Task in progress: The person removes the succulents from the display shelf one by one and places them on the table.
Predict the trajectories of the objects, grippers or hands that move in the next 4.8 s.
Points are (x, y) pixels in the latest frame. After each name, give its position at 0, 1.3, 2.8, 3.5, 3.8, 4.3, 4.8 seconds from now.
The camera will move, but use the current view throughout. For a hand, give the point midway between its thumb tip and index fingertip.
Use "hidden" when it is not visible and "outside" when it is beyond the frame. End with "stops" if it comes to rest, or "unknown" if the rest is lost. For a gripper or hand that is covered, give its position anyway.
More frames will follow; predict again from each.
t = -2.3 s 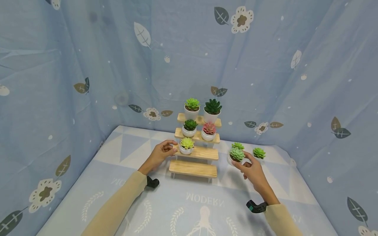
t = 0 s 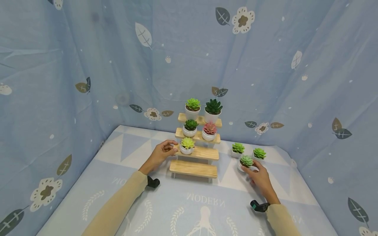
right hand: (245, 162) (239, 162) (222, 149) (207, 150) (203, 149) (195, 147) (189, 146)

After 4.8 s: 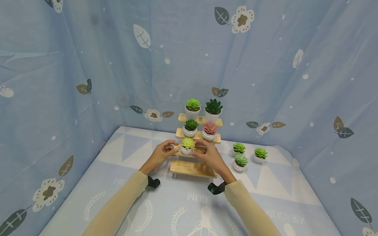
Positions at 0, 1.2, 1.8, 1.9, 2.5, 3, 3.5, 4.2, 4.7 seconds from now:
yellow-green succulent in white pot: (187, 146) (188, 146) (188, 147) (189, 147) (195, 148) (202, 149) (209, 150) (221, 152) (232, 155)
right hand: (190, 146) (187, 145) (186, 146) (187, 146) (193, 146) (200, 147) (207, 149) (219, 150) (231, 153)

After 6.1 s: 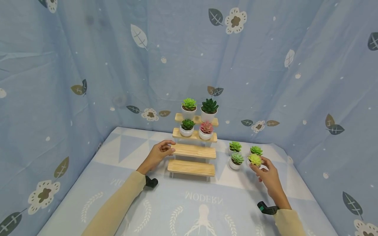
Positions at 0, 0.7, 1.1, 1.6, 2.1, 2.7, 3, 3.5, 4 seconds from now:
right hand: (254, 159) (258, 164) (258, 166) (258, 167) (259, 164) (255, 150) (248, 145) (234, 138) (218, 134)

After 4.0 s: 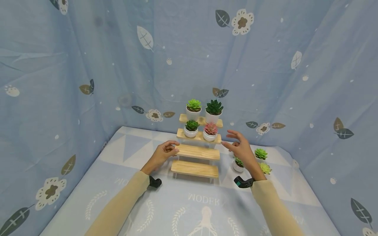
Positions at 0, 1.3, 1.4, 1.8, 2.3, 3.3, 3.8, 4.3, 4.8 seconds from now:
pink succulent in white pot: (210, 132) (210, 131) (210, 131) (210, 131) (212, 131) (220, 137) (225, 141) (232, 146) (238, 152)
right hand: (223, 136) (208, 131) (208, 131) (208, 131) (209, 131) (218, 135) (222, 140) (230, 145) (235, 151)

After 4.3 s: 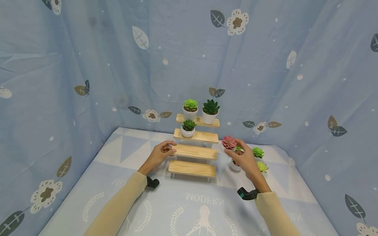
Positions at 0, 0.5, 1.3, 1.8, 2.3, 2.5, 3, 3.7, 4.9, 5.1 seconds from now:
pink succulent in white pot: (229, 145) (234, 151) (242, 164) (243, 173) (242, 177) stops
right hand: (227, 144) (232, 150) (240, 164) (241, 172) (241, 176) (241, 177) (239, 178) (239, 179) (236, 154) (231, 150)

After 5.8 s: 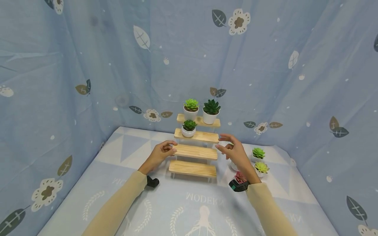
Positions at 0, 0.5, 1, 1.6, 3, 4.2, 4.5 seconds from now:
small dark green succulent in round white pot: (189, 128) (189, 128) (189, 128) (189, 128) (190, 131) (198, 134) (202, 137)
right hand: (216, 140) (204, 135) (194, 131) (186, 129) (187, 130) (195, 134) (199, 136)

